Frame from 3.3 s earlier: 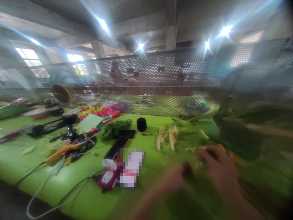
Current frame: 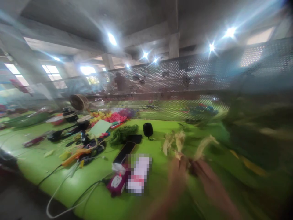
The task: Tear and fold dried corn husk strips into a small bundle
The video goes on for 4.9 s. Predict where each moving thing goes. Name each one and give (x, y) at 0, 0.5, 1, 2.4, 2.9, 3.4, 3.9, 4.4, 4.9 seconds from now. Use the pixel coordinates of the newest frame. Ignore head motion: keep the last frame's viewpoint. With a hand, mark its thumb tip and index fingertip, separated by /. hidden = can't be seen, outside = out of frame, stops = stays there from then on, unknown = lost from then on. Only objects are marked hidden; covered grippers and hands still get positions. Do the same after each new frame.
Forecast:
left hand: (185, 154)/(188, 164) (184, 153)/(187, 160) (188, 156)/(190, 165) (192, 161)/(189, 162) (185, 155)/(186, 159) (184, 155)/(184, 161) (196, 165)/(198, 169) (185, 156)/(188, 162) (187, 164)/(188, 165)

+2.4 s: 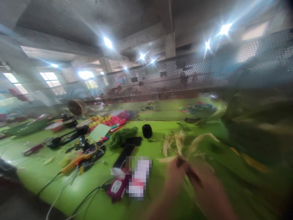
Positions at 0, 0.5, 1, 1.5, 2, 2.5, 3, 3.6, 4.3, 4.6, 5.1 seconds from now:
dried corn husk strip bundle: (186, 159) (185, 159) (185, 162) (193, 162) (186, 158) (189, 161) (189, 162) (192, 162) (190, 158) (188, 158) (188, 159)
left hand: (191, 162)/(189, 162) (184, 155)/(186, 160) (184, 155)/(184, 161) (195, 165)/(198, 170) (184, 156)/(188, 163) (187, 164)/(188, 165) (187, 161)/(188, 164) (198, 173)/(200, 174) (189, 159)/(194, 164) (189, 158)/(189, 163) (192, 162)/(192, 169)
right hand: (189, 172)/(188, 178) (193, 163)/(191, 164) (190, 167)/(189, 171) (199, 162)/(201, 170) (191, 162)/(193, 172) (193, 164)/(193, 170) (194, 165)/(195, 172) (195, 165)/(195, 169) (200, 158)/(200, 161) (194, 166)/(194, 169) (196, 161)/(194, 163)

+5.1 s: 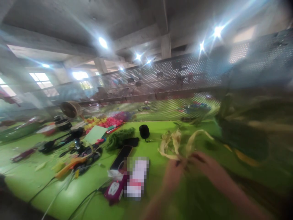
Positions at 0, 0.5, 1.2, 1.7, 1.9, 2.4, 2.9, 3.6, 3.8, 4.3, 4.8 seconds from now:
left hand: (188, 160)/(188, 167) (189, 164)/(189, 166) (185, 159)/(184, 165) (184, 158)/(181, 162) (182, 158)/(183, 164) (187, 164)/(185, 161) (186, 158)/(185, 161) (184, 156)/(182, 160) (187, 159)/(186, 162) (190, 165)/(188, 165) (182, 163)/(182, 163)
right hand: (192, 159)/(190, 161) (193, 158)/(190, 160) (196, 158)/(194, 154) (185, 169)/(182, 173) (185, 170)/(182, 163) (191, 160)/(192, 163) (190, 159)/(190, 162) (188, 166)/(183, 164) (190, 162)/(190, 165) (191, 159)/(193, 164) (191, 165)/(193, 167)

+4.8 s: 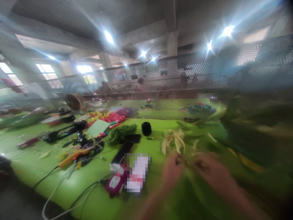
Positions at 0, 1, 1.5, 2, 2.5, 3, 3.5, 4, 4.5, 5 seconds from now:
dried corn husk strip bundle: (189, 159) (194, 163) (191, 160) (190, 157) (193, 160) (190, 164) (189, 164) (190, 162) stops
left hand: (184, 163)/(184, 163) (186, 172)/(188, 173) (191, 168)/(189, 171) (189, 165)/(191, 167) (190, 170)/(191, 171) (189, 175)/(185, 175) (189, 176)/(186, 175) (189, 176)/(185, 176) (189, 177)/(187, 177) (192, 178)/(194, 175)
right hand: (194, 166)/(195, 168) (195, 163)/(192, 156) (196, 161)/(190, 153) (198, 158)/(197, 158) (203, 157)/(199, 159) (195, 164)/(193, 166) (197, 165)/(193, 166) (195, 167)/(191, 167) (193, 168)/(188, 169) (194, 171)/(185, 168)

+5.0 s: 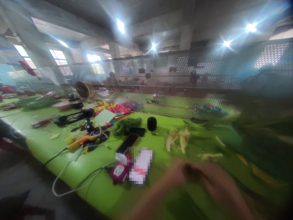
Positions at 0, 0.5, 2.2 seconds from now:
dried corn husk strip bundle: (198, 161) (187, 155) (189, 155)
left hand: (197, 179)/(199, 176) (185, 149)/(182, 148) (186, 150)/(184, 152)
right hand: (200, 172)/(190, 167) (191, 168)/(187, 166) (195, 166)/(192, 167)

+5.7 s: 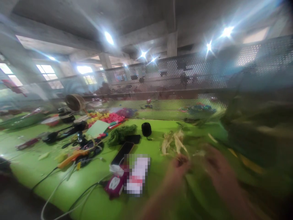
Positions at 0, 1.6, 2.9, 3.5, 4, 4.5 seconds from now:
dried corn husk strip bundle: (190, 156) (184, 161) (190, 163) (191, 155) (196, 161) (198, 163)
right hand: (204, 157)/(203, 147) (190, 167)/(189, 169) (197, 162)/(200, 166) (195, 160)/(193, 159) (196, 160)/(196, 163) (198, 160)/(200, 165)

